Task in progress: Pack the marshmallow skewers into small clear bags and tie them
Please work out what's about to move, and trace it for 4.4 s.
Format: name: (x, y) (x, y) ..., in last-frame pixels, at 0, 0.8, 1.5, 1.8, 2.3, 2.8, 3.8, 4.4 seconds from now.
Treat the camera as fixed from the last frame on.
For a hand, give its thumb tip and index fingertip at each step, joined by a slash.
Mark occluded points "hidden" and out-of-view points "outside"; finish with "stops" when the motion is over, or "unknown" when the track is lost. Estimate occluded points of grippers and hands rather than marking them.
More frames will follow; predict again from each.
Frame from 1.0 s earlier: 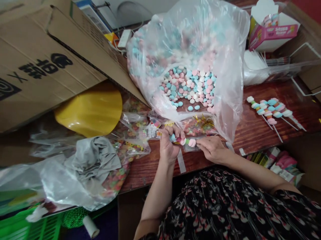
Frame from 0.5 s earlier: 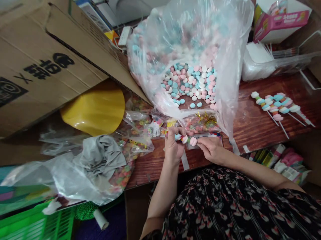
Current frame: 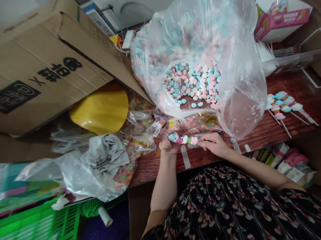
small clear printed bag: (168, 135) (168, 130) (171, 131) (170, 129) (171, 127) (172, 129) (174, 134) (171, 130)
left hand: (166, 143)/(176, 130) (166, 125)/(181, 132) (173, 128)/(185, 133) (169, 127)/(186, 133) (170, 127)/(188, 132) (176, 129)/(191, 136) (184, 132)/(185, 139) (177, 129)/(188, 133)
right hand: (198, 143)/(202, 149) (202, 139)/(199, 140) (198, 146)/(194, 146) (199, 143)/(190, 134) (199, 145)/(189, 136) (200, 147)/(189, 138) (198, 143)/(194, 140) (200, 144)/(192, 138)

